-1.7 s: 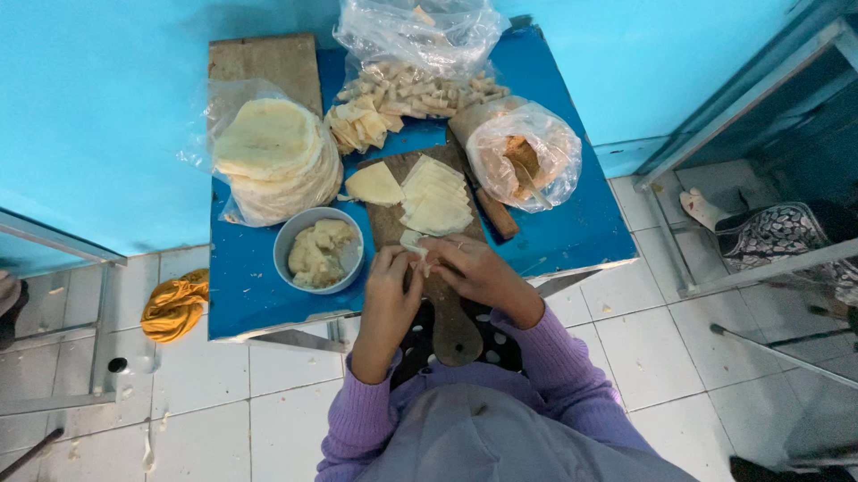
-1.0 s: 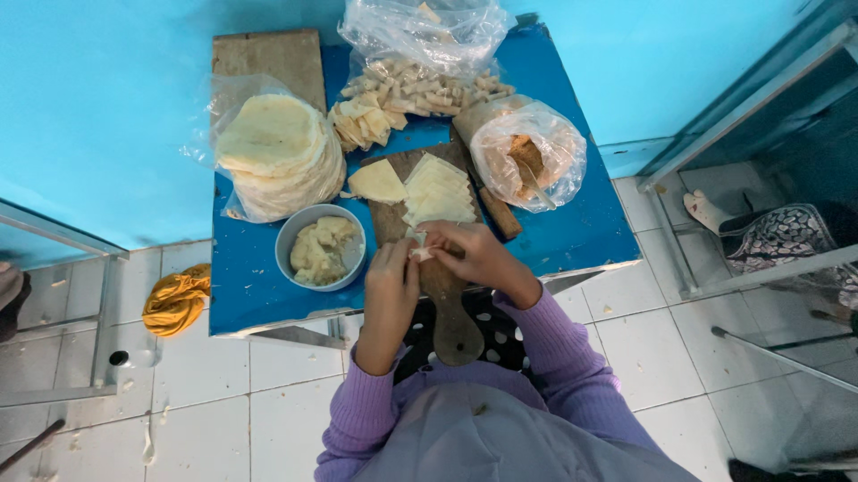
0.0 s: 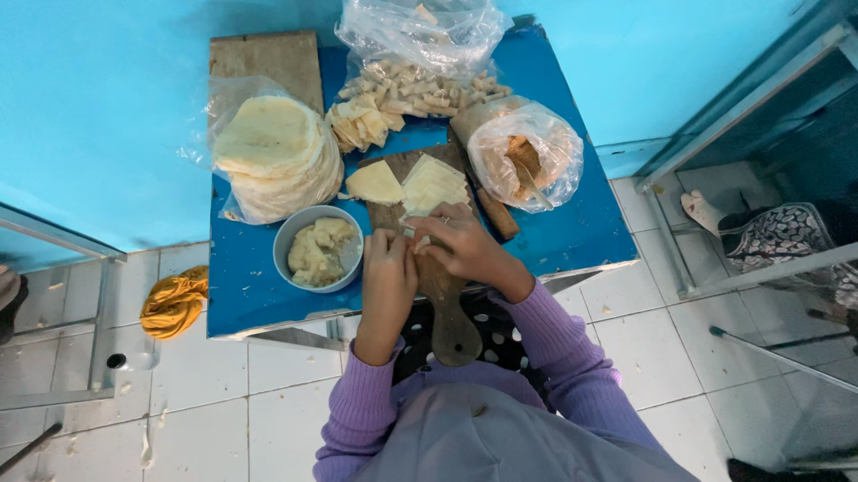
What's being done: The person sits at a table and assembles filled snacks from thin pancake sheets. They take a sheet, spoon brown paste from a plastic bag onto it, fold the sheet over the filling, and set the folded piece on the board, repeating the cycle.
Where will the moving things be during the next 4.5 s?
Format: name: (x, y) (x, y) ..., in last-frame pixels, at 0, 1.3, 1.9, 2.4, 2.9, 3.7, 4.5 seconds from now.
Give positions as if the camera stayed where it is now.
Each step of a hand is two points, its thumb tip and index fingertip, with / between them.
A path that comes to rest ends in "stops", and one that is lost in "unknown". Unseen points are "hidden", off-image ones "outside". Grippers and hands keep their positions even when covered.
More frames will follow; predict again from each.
thin pale pancake wedge: (413, 237) (411, 221) (471, 220) hidden hidden hidden hidden
thin pale pancake wedge: hidden hidden (433, 196) (433, 196) (433, 196) (429, 247) (429, 249)
small white plastic spoon: (536, 193) (536, 193) (536, 193) (536, 193) (536, 193) (554, 183) (456, 243)
left hand: (410, 251)/(410, 244) (410, 247)/(395, 220) (439, 252)/(411, 217) (423, 229)/(403, 208) (417, 220)/(397, 206) (409, 255)/(396, 237) (410, 265)/(399, 258)
right hand: (423, 251)/(406, 220) (423, 231)/(419, 188) (468, 233)/(454, 182) (509, 96)/(524, 44) (530, 212)/(548, 181) (561, 188)/(571, 170) (496, 239)/(503, 222)

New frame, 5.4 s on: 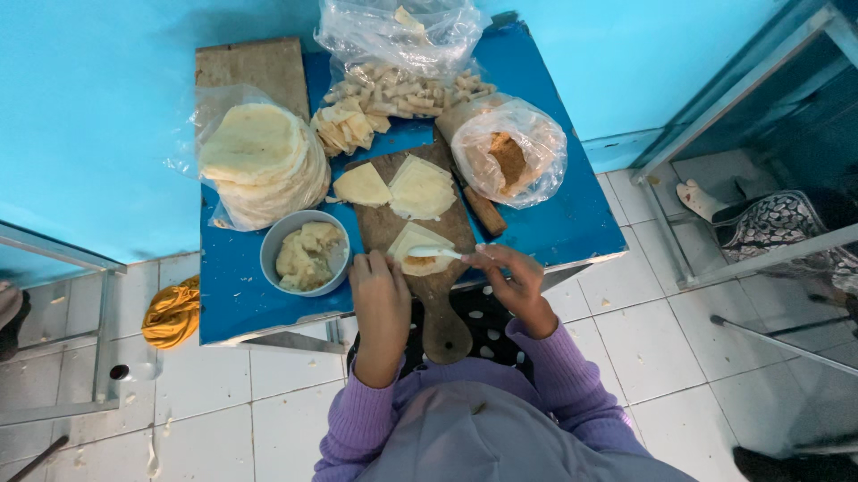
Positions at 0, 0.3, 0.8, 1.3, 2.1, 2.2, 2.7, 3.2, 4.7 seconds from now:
small white plastic spoon: (441, 252) (541, 182) (522, 188) stops
left hand: (397, 267)/(388, 264) (399, 263)/(394, 263) (406, 259)/(404, 255) (416, 264)/(417, 254) (420, 275)/(416, 263) (420, 279)/(417, 264) (414, 260)/(412, 252) (418, 260)/(414, 256) (430, 243)/(412, 220)
right hand: (484, 256)/(485, 244) (566, 205)/(589, 196) (452, 260)/(456, 225) (437, 259)/(447, 221) (436, 267)/(421, 234) (435, 261)/(422, 225) (433, 255)/(418, 228) (430, 253)/(412, 225) (438, 236)/(437, 189)

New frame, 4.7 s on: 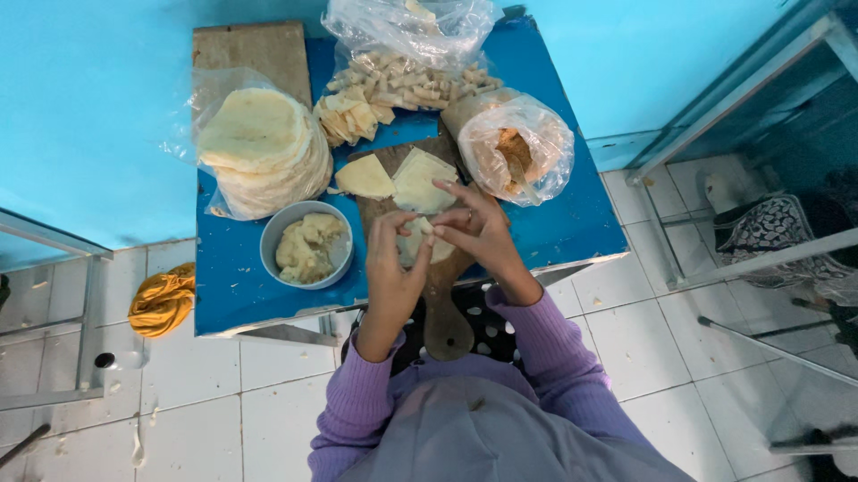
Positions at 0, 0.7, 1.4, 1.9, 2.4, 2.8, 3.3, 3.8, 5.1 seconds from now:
thin pale pancake wedge: (421, 228) (449, 16) hidden hidden hidden hidden hidden hidden hidden
small white plastic spoon: (523, 186) (525, 186) (526, 185) (539, 180) (545, 187) (442, 248) (439, 249) (464, 232) (524, 186)
left hand: (430, 238)/(413, 214) (421, 252)/(401, 229) (406, 246)/(396, 242) (408, 264)/(394, 245) (401, 269)/(393, 249) (397, 264)/(391, 251) (410, 258)/(393, 249) (406, 263)/(393, 246) (398, 266)/(389, 240)
right hand: (438, 231)/(438, 184) (501, 51)/outside (529, 193)/(546, 169) (549, 185)/(559, 162) (584, 195)/(600, 177) (481, 242)/(488, 221) (481, 250)/(488, 233) (507, 232)/(519, 214) (439, 281)/(417, 260)

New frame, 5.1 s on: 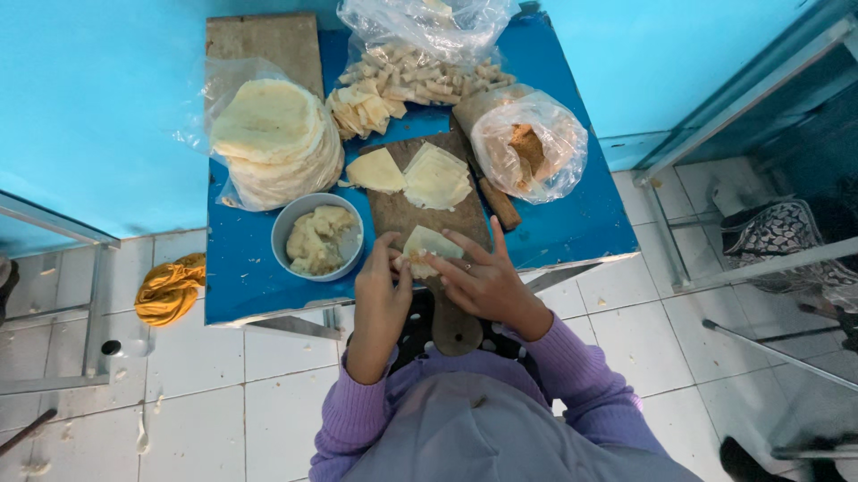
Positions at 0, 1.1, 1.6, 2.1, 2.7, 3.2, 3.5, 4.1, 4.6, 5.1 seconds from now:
left hand: (405, 261)/(397, 234) (410, 260)/(397, 232) (420, 263)/(419, 254) (424, 266)/(428, 256) (425, 267)/(425, 259) (427, 278)/(425, 258) (430, 286)/(425, 262) (421, 272)/(422, 261) (426, 278)/(422, 269) (416, 269)/(415, 260)
right hand: (445, 277)/(424, 255) (456, 250)/(464, 214) (460, 252)/(484, 202) (448, 254)/(469, 205) (437, 273)/(453, 219) (447, 276)/(435, 237) (440, 269)/(430, 237) (442, 268)/(432, 240) (441, 272)/(428, 245) (442, 264)/(426, 235)

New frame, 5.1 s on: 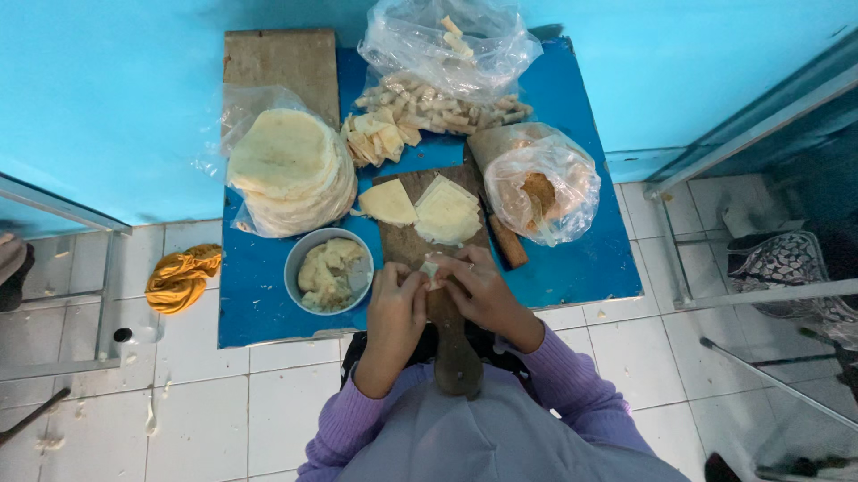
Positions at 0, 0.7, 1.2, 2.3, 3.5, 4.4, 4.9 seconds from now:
thin pale pancake wedge: (430, 270) (427, 267) (422, 264) (458, 52) (443, 66) hidden hidden
left hand: (421, 288)/(421, 278) (421, 282)/(420, 276) (419, 270)/(409, 244) (449, 281)/(434, 251) (445, 297)/(440, 274) (405, 30)/(371, 24) (388, 16)/outside
right hand: (447, 282)/(433, 255) (442, 289)/(431, 261) (433, 271)/(424, 238) unknown

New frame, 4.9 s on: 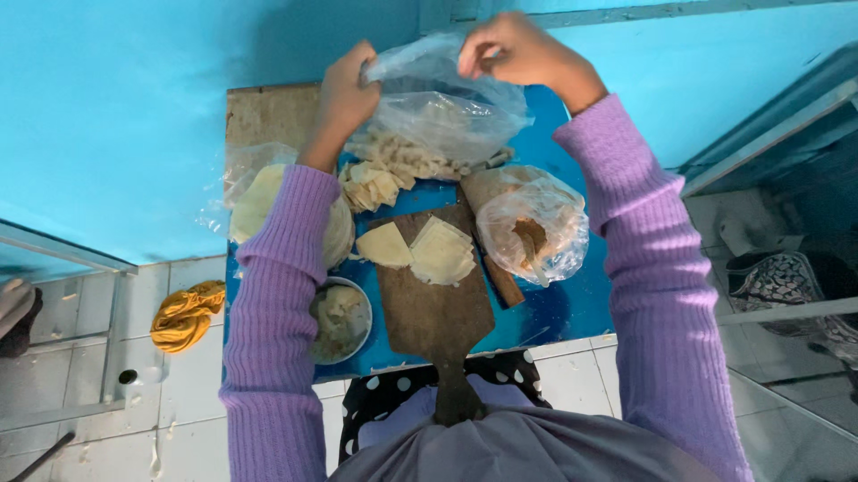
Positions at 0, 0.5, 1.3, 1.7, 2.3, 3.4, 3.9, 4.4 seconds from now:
thin pale pancake wedge: (441, 252) (441, 252) (441, 252) (441, 252) (441, 252) (434, 245) (435, 248) (442, 303)
left hand: (381, 68)/(377, 52) (381, 53)/(374, 39) (396, 62)/(379, 54) (403, 53)/(368, 52) (390, 55)/(366, 67) (438, 284)/(420, 259) (435, 280)/(414, 249) (432, 305)/(432, 291)
right hand: (471, 68)/(447, 62) (442, 122)/(429, 102) (423, 108)/(408, 93) (498, 98)/(509, 10) (532, 94)/(540, 20) (451, 268)/(454, 235) (451, 268)/(449, 230) (464, 303)/(460, 265)

